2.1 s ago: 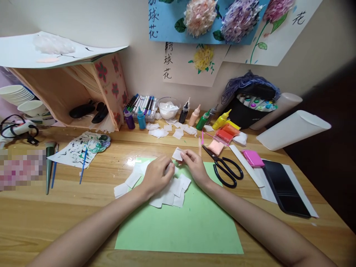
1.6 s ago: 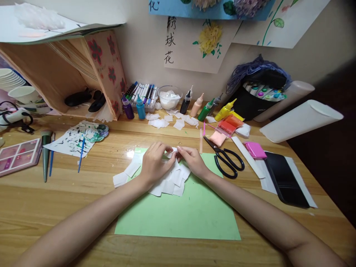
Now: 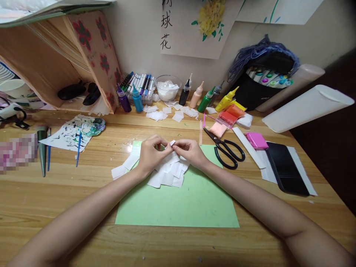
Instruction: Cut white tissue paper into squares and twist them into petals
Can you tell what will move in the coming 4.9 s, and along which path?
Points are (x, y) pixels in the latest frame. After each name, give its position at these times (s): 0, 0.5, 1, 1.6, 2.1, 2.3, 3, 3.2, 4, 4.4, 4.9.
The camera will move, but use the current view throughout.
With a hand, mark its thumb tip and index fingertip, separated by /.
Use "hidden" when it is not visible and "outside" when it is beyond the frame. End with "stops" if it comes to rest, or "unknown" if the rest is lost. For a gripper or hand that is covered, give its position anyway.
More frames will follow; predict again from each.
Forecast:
white tissue square: (172, 144) (172, 143) (173, 143) (175, 139) (173, 141) (173, 143) (173, 136) (175, 137) (171, 139) stops
white tissue square: hidden hidden hidden hidden hidden hidden hidden hidden (158, 135) (155, 134) (151, 133)
left hand: (171, 145)/(169, 149) (171, 143)/(170, 148) (171, 143)/(170, 148) (175, 146)/(178, 139) (171, 142)/(171, 144) (165, 139)/(164, 142) (160, 134)/(156, 128) (175, 145)/(173, 140) (153, 129)/(154, 132) (164, 135)/(165, 131) (171, 141)/(173, 142)
right hand: (173, 148)/(170, 150) (172, 149)/(170, 149) (172, 149)/(171, 149) (174, 142)/(176, 145) (174, 142)/(176, 146) (176, 143)/(178, 145) (177, 139)/(178, 142) (175, 140)/(176, 142) (176, 140)/(179, 143) (176, 139)/(177, 142) (175, 140)/(174, 141)

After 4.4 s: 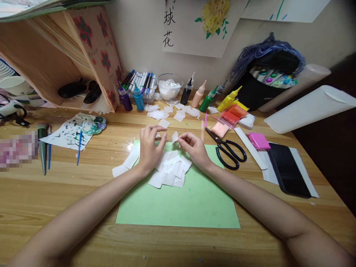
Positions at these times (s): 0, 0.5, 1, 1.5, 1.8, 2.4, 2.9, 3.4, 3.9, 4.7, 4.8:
left hand: (166, 135)/(167, 131) (173, 140)/(175, 142) (174, 144)/(178, 139) (175, 144)/(179, 139) (174, 144)/(179, 139) (175, 145)/(179, 140) (175, 145)/(180, 141) (175, 143)/(173, 145) (176, 143)/(172, 141) (173, 142)/(171, 145) (171, 141)/(169, 144)

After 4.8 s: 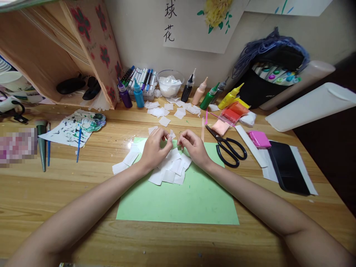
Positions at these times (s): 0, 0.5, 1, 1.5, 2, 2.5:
white tissue square: (173, 137) (176, 143) (177, 143) (176, 141) (178, 142) (173, 139)
right hand: (180, 137)/(181, 142) (180, 139)/(182, 143) (180, 138)/(182, 143) (179, 137)/(180, 148) (173, 146)/(180, 151) (179, 137)/(181, 148)

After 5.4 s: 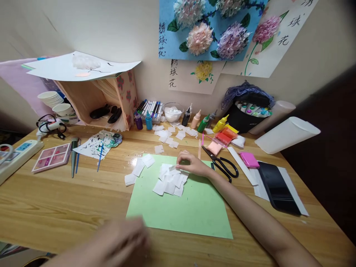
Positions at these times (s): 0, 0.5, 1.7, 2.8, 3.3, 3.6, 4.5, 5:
left hand: (146, 219)/(152, 218) (176, 150)/(173, 156) (176, 155)/(174, 157) (174, 151)/(173, 154) (176, 155)/(176, 155) (177, 157)/(177, 158) (177, 157)/(175, 160) (177, 158)/(176, 161)
right hand: (176, 166)/(179, 166) (181, 153)/(181, 158) (178, 157)/(175, 159) (179, 154)/(178, 158) (179, 156)/(177, 158) stops

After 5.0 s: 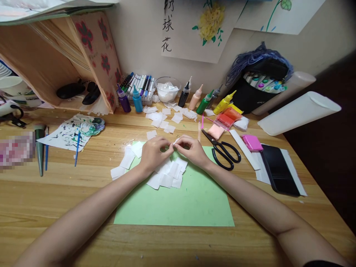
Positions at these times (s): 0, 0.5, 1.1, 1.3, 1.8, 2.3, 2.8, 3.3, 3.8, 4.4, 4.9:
white tissue square: (175, 141) (176, 141) (174, 142) (174, 141) (175, 142) (175, 141) (174, 144) (177, 141) (166, 136) (168, 140) (177, 140)
left hand: (173, 145)/(172, 149) (172, 146)/(172, 148) (172, 144)/(171, 146) (172, 145)/(172, 145) (173, 145)/(173, 146) (174, 146)/(172, 147) (172, 146)/(170, 149) (172, 146)/(170, 148) (161, 137)/(160, 140) (169, 141)/(170, 143) (174, 144)/(174, 144)
right hand: (175, 145)/(174, 149) (174, 146)/(173, 149) (175, 145)/(174, 146) (175, 144)/(174, 146) (175, 144)/(175, 146) (175, 145)/(175, 147) (176, 146)/(176, 149) (175, 144)/(178, 148) (180, 138)/(184, 145) (176, 145)/(173, 145) (177, 143)/(176, 149)

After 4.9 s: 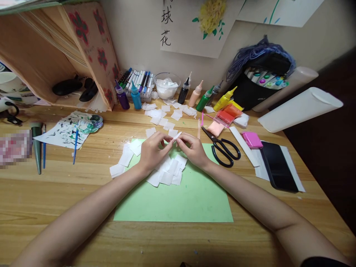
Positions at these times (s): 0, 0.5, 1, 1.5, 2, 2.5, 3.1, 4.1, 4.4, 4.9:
white tissue square: (176, 137) (176, 138) (175, 139) (175, 140) (177, 138) (177, 139) (175, 141) (165, 133) (167, 132) (174, 139)
left hand: (173, 141)/(173, 141) (172, 143)/(170, 146) (173, 143)/(171, 145) (172, 144)/(169, 148) (173, 144)/(173, 145) (172, 144)/(172, 147) (171, 144)/(170, 146) (159, 138)/(159, 138) (160, 137)/(160, 137) (172, 140)/(170, 143)
right hand: (177, 140)/(176, 146) (175, 143)/(173, 147) (175, 143)/(174, 147) (174, 145)/(173, 148) (174, 143)/(174, 146) (175, 142)/(175, 146) (175, 145)/(176, 149) (189, 131)/(187, 135) (186, 135)/(185, 127) (174, 144)/(171, 147)

